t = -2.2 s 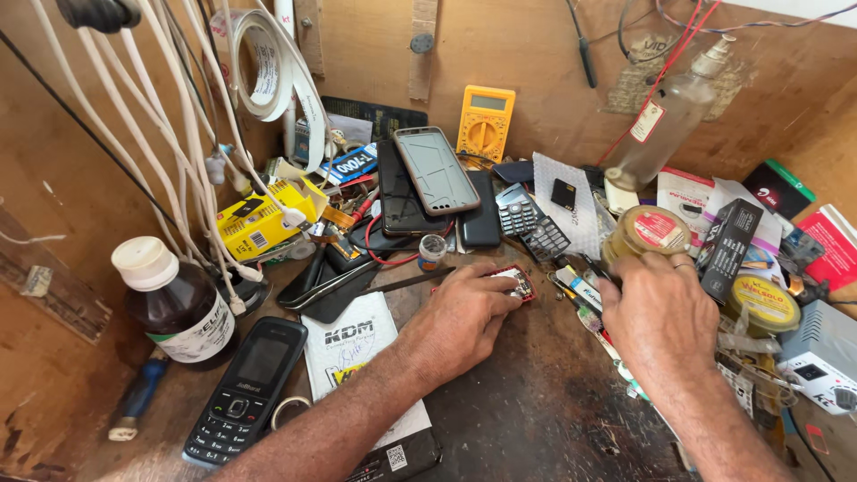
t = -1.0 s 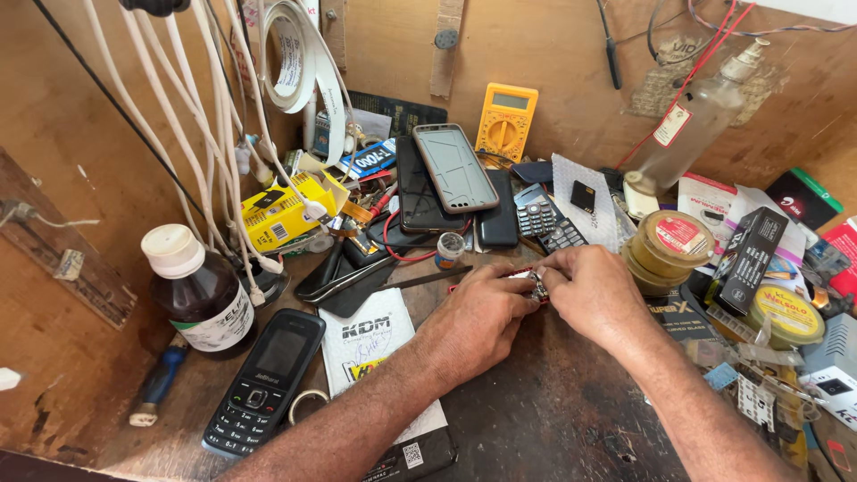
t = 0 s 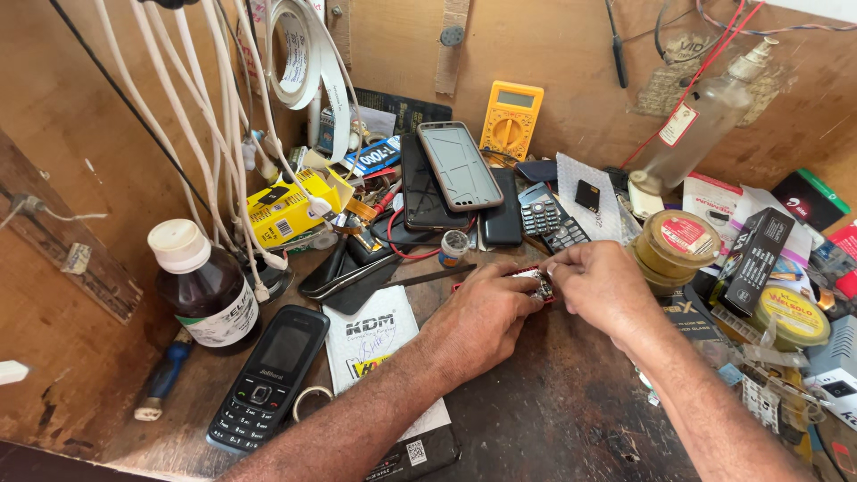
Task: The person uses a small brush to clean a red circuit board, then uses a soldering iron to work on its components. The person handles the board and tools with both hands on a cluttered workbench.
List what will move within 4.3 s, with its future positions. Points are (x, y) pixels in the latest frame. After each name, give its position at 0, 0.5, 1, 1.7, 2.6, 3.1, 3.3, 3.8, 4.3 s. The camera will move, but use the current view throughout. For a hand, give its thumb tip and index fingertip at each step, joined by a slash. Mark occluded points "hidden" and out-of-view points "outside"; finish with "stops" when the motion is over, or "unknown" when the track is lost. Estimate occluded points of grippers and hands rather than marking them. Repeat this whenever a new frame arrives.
black tweezers: hidden hidden hidden (626, 279) (648, 238) (605, 293) (601, 292) (597, 294) (594, 294)
left hand: (520, 319)/(541, 306) (520, 319)/(544, 305) (521, 320)/(541, 306) (523, 319)/(542, 304) (518, 303)/(535, 290) stops
right hand: (553, 268)/(546, 274) (554, 270)/(551, 273) (592, 250)/(594, 247) (632, 299)/(644, 294) (620, 251)/(627, 222) (577, 284)/(585, 278) (576, 286)/(581, 277) (571, 287)/(576, 278) (565, 287)/(573, 280)

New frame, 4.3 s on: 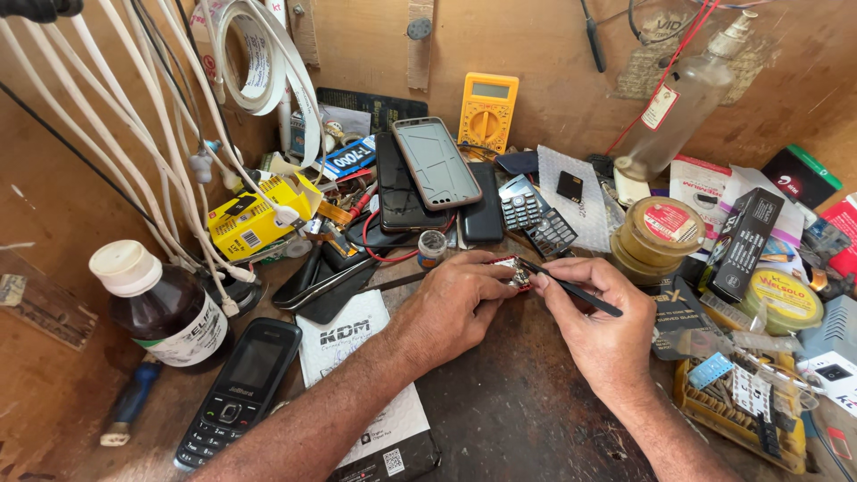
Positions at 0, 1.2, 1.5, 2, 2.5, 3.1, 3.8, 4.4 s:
black tweezers: (572, 288) (576, 293) (576, 292) (577, 294) (625, 251) (606, 269) hidden hidden
left hand: (497, 302)/(516, 288) (501, 303)/(520, 219) (506, 308)/(530, 233) (503, 307)/(519, 219) (506, 305)/(515, 223) (503, 303)/(506, 223) (498, 301)/(495, 214) (491, 304)/(487, 217)
right hand: (542, 282)/(550, 274) (545, 285)/(552, 277) (544, 285)/(550, 278) (542, 286)/(548, 279) (626, 241)/(648, 228) (600, 275)/(623, 262) (520, 256)/(515, 266) (508, 254)/(515, 261)

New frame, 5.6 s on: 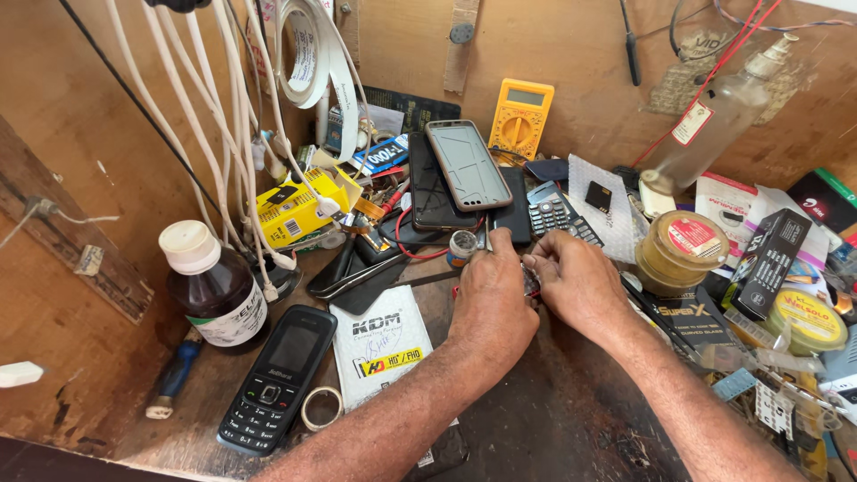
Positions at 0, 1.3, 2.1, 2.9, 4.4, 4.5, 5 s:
left hand: (519, 303)/(503, 249) (522, 307)/(505, 249) (525, 295)/(503, 252) (525, 297)/(502, 250) (518, 312)/(517, 305) stops

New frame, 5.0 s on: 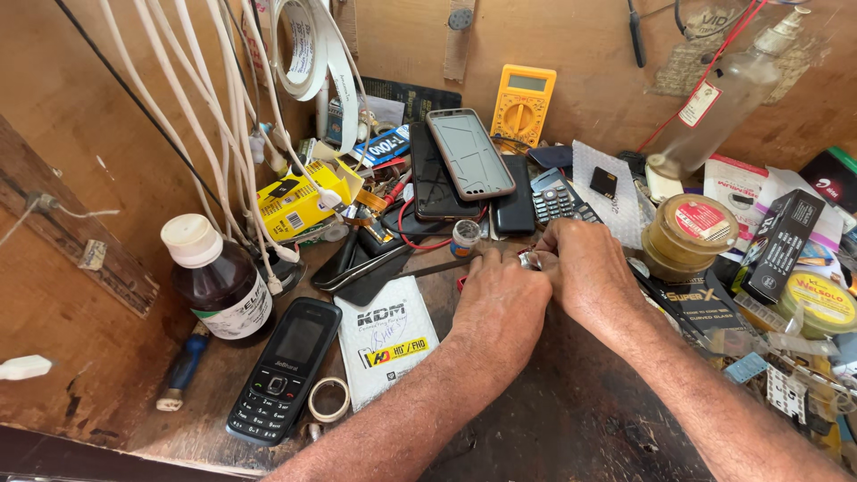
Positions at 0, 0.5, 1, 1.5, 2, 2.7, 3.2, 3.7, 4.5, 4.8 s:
left hand: (519, 307)/(520, 297) (517, 293)/(520, 282) (520, 293)/(509, 222) (518, 293)/(501, 226) (519, 290)/(503, 235) (521, 294)/(501, 235) (518, 292)/(500, 235) (521, 295)/(498, 233) (523, 300)/(492, 213) (523, 299)/(494, 218)

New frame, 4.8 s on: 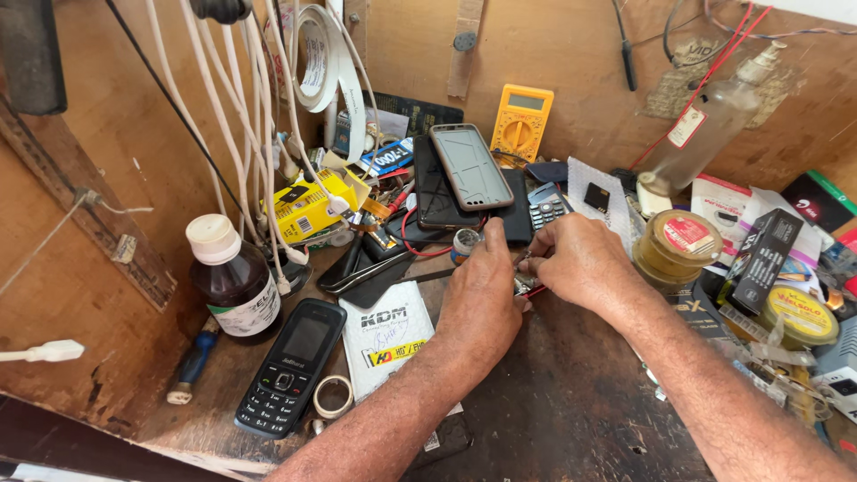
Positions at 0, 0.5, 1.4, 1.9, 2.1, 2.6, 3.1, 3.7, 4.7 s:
red circuit board: (524, 284) (520, 280) (538, 272) (542, 265) (540, 263) (538, 260) (535, 259) (528, 256) (522, 256)
white and green toothbrush: hidden hidden (668, 380) (667, 383) (649, 362) (662, 362) (605, 284) (572, 275) (540, 266)
left hand: (521, 304)/(494, 226) (530, 303)/(522, 256) (536, 300)/(526, 268) (535, 294)/(528, 265) (534, 294)/(534, 265) (526, 290)/(523, 273) (523, 292)/(524, 271) (519, 284)/(519, 269) (520, 282)/(522, 262)
right hand: (526, 269)/(535, 263) (533, 262)/(533, 234) (645, 281)/(651, 282) (641, 369)/(668, 360) (652, 378)/(667, 375) (657, 373)/(672, 362) (593, 289)/(593, 261) (584, 302)/(564, 250) (550, 281)/(531, 253)

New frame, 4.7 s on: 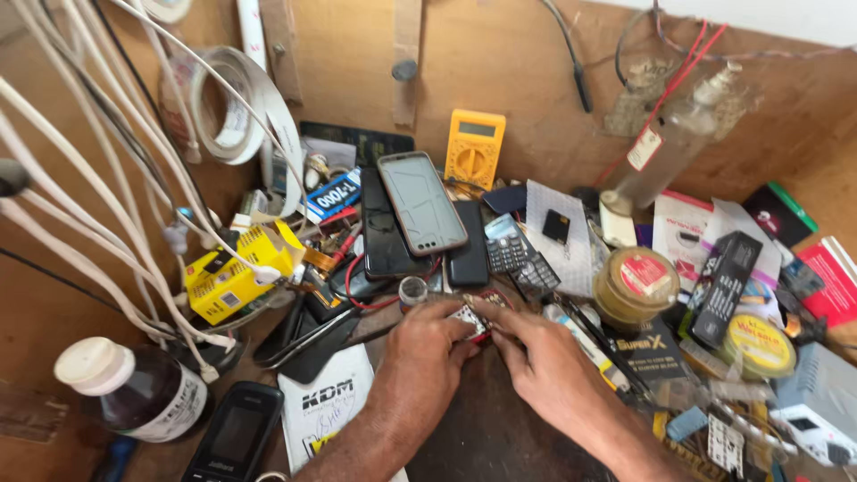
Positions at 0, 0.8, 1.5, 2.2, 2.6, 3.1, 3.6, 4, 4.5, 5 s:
red circuit board: (473, 320) (488, 322) (482, 329) (488, 326) (491, 329) (488, 330) stops
white and green toothbrush: (493, 328) (509, 340) (500, 343) (516, 346) (517, 353) (520, 341) (509, 336) (511, 350) (516, 332) (500, 335)
right hand: (505, 343)/(485, 311) (522, 359)/(500, 325) (517, 366)/(492, 321) (530, 380)/(507, 328) (527, 384)/(508, 335) (534, 375)/(514, 323) (518, 354)/(495, 310) (506, 357)/(486, 318) (523, 350)/(503, 310) (512, 354)/(491, 311)

